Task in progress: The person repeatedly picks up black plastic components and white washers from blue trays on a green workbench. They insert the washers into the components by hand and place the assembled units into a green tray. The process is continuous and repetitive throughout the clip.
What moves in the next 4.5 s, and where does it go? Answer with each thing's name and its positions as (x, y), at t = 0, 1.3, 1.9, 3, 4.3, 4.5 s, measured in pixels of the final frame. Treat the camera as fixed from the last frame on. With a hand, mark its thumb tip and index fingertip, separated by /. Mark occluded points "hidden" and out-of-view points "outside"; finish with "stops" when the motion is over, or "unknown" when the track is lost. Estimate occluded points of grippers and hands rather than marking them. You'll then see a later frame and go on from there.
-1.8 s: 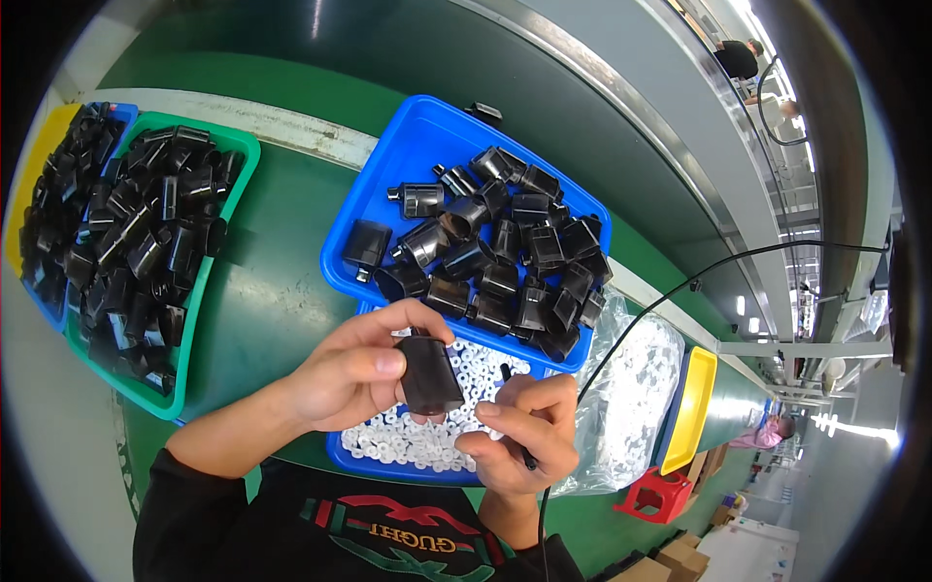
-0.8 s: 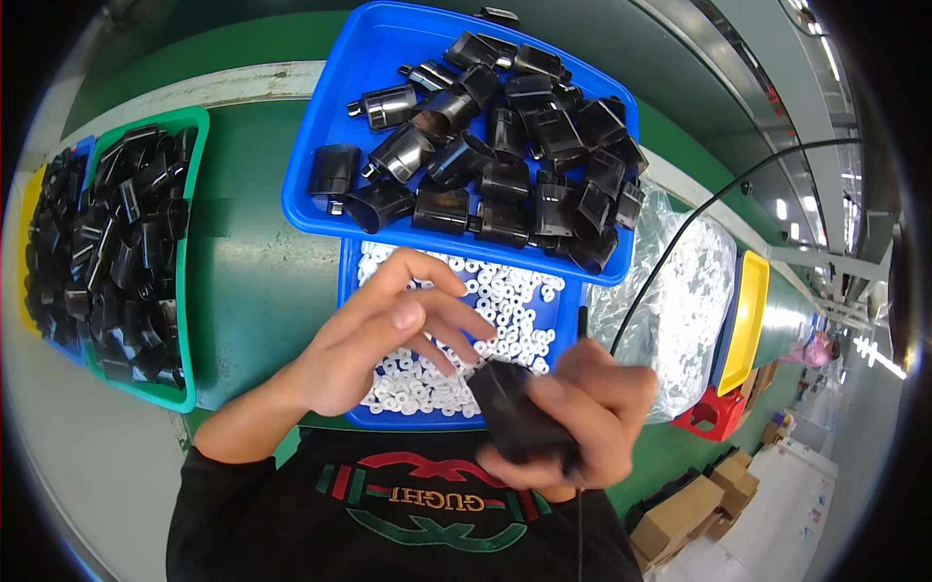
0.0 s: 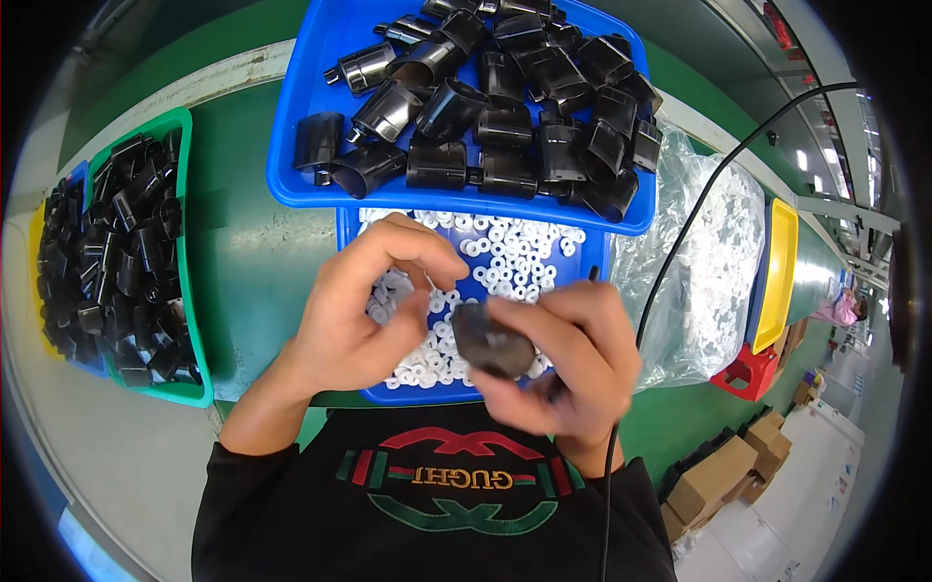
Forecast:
black plastic housing: (492, 340) (432, 334) (442, 335) (377, 311) outside outside
thin black rod tool: (593, 276) (515, 347) (458, 336) (592, 303) (551, 280) (557, 279)
left hand: (414, 291)/(437, 265) (439, 346)/(451, 321) (454, 352)/(459, 323) (386, 322)/(396, 293) (444, 11)/outside (433, 20)/outside
right hand: (476, 358)/(499, 301) (704, 452)/(676, 472) (537, 405)/(544, 437) (599, 413)/(616, 409) (456, 306)/(466, 305) (455, 306)/(467, 299)

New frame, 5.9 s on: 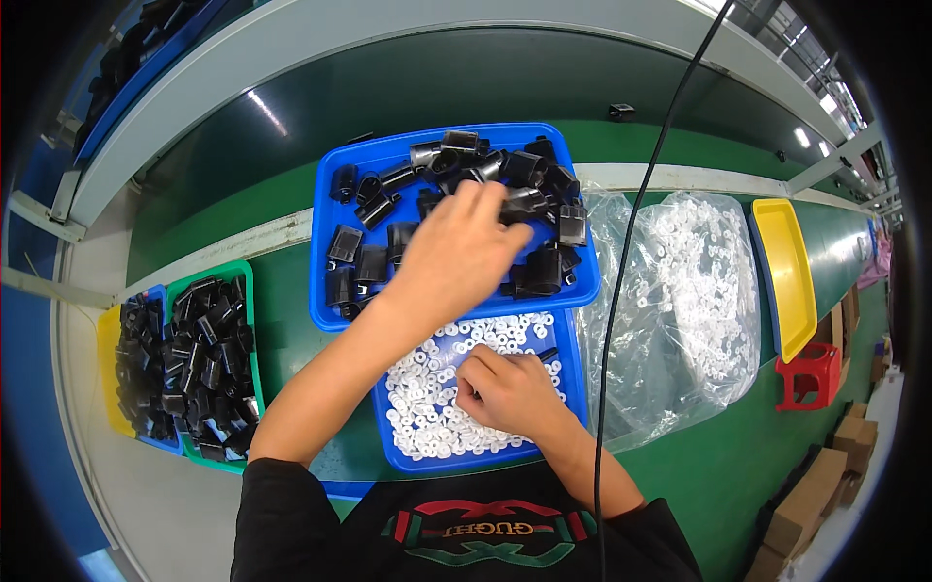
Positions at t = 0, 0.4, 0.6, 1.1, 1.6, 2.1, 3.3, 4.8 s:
black plastic housing: hidden hidden (389, 274) (431, 379) (433, 386) (434, 385) (430, 357) (432, 412)
thin black rod tool: (545, 355) (543, 355) (544, 353) (520, 411) (482, 423) (485, 413) hidden hidden
small white washer: hidden hidden hidden (463, 394) (426, 380) hidden hidden hidden
left hand: (495, 248)/(520, 228) (409, 250)/(429, 199) (399, 297)/(395, 242) (434, 402)/(435, 359) (461, 400)/(421, 365) (474, 402)/(420, 360) (359, 335)/(353, 334) (434, 435)/(465, 343)
right hand: (471, 383)/(474, 383) (469, 382)/(472, 382) (467, 379)/(474, 378) (465, 407)/(468, 378) (427, 414)/(432, 375) (428, 410)/(444, 352) (440, 380)/(431, 338) (441, 423)/(427, 380)

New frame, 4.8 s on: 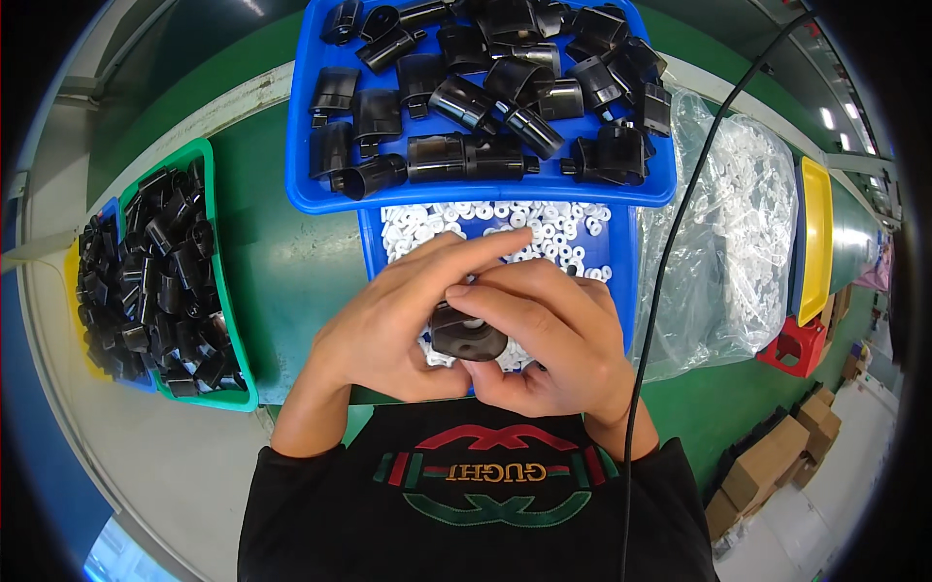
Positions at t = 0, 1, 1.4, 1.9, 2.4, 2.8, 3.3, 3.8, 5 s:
black plastic housing: (466, 332) (467, 346) (468, 325) (495, 325) (484, 320) (490, 324) (492, 344) (428, 332) hidden
thin black rod tool: hidden (541, 375) (573, 353) (491, 324) (475, 315) (511, 346) (473, 347) (625, 293) (586, 263)
left hand: (460, 356)/(522, 235) (498, 353)/(534, 252) (493, 342)/(492, 319) (503, 345)/(504, 310) (505, 333)/(486, 303) (514, 344)/(501, 311) (519, 356)/(501, 321) (456, 339)/(438, 327) (345, 5)/outside
right hand: (476, 347)/(466, 288) (486, 357)/(469, 299) (707, 474)/(708, 476) (532, 427)/(551, 431) (499, 410)/(524, 420) (564, 509)/(622, 499) (497, 441)/(558, 438) (643, 372)/(655, 377) (493, 281)/(488, 265)

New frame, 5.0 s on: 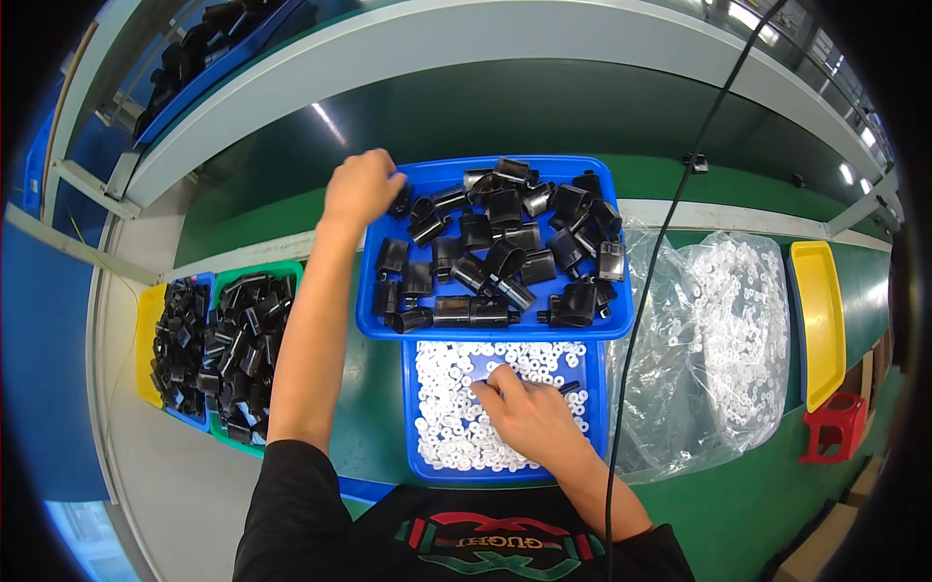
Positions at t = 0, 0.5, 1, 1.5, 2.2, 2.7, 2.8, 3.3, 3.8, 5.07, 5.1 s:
black plastic housing: (400, 199) (407, 201) (470, 386) (472, 402) (457, 405) (484, 412) (481, 411) (468, 400) (376, 343) (376, 167) (376, 167)
thin black rod tool: (568, 387) (563, 384) (547, 435) (525, 445) (507, 392) (453, 393) (447, 393) (533, 379) (592, 366) stops
small white washer: hidden hidden (497, 407) (461, 394) (456, 396) hidden hidden hidden (372, 335) hidden hidden
left hand: (400, 179)/(385, 170) (403, 220)/(401, 184) (485, 417)/(463, 355) (493, 423)/(462, 375) (489, 425)/(465, 388) (500, 422)/(478, 383) (498, 424)/(476, 385) (492, 399)/(460, 374) (383, 361)/(374, 319) (425, 218)/(424, 193) (422, 217)/(422, 193)
right hand: (494, 401)/(490, 388) (498, 405)/(482, 390) (505, 418)/(491, 395) (481, 421)/(470, 400) (525, 451)/(525, 451) (451, 448)/(491, 459) (449, 435)/(484, 453) (450, 432)/(488, 443) (524, 402)/(520, 394) (521, 378)/(518, 362) (520, 379)/(517, 361)

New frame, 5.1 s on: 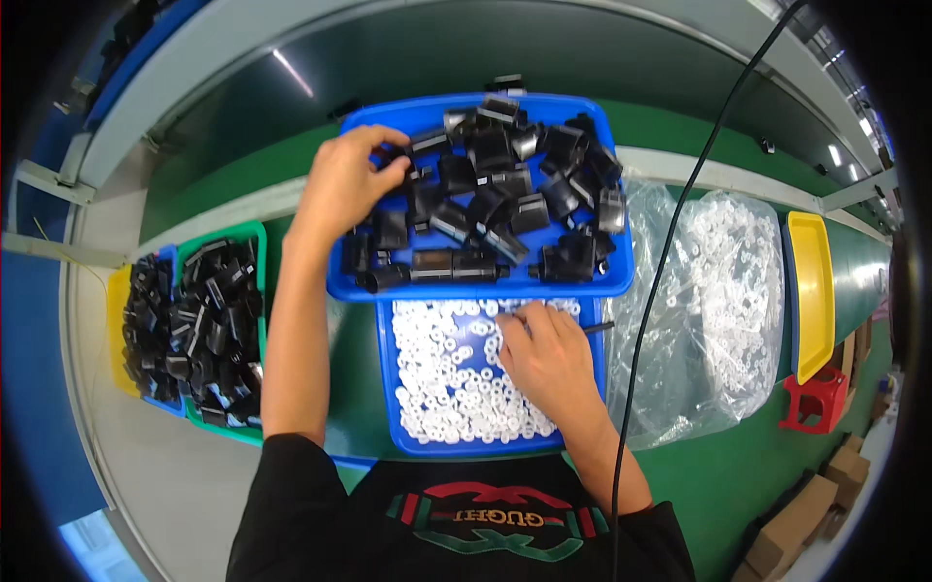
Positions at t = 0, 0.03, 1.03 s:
black plastic housing: (387, 154) (390, 159) (459, 381)
thin black rod tool: (596, 327) (597, 328) (540, 377)
left hand: (402, 163)/(401, 136) (399, 162)/(398, 135) (453, 412)/(491, 352)
right hand: (512, 340)/(509, 322) (511, 341)/(508, 321) (476, 417)/(465, 403)

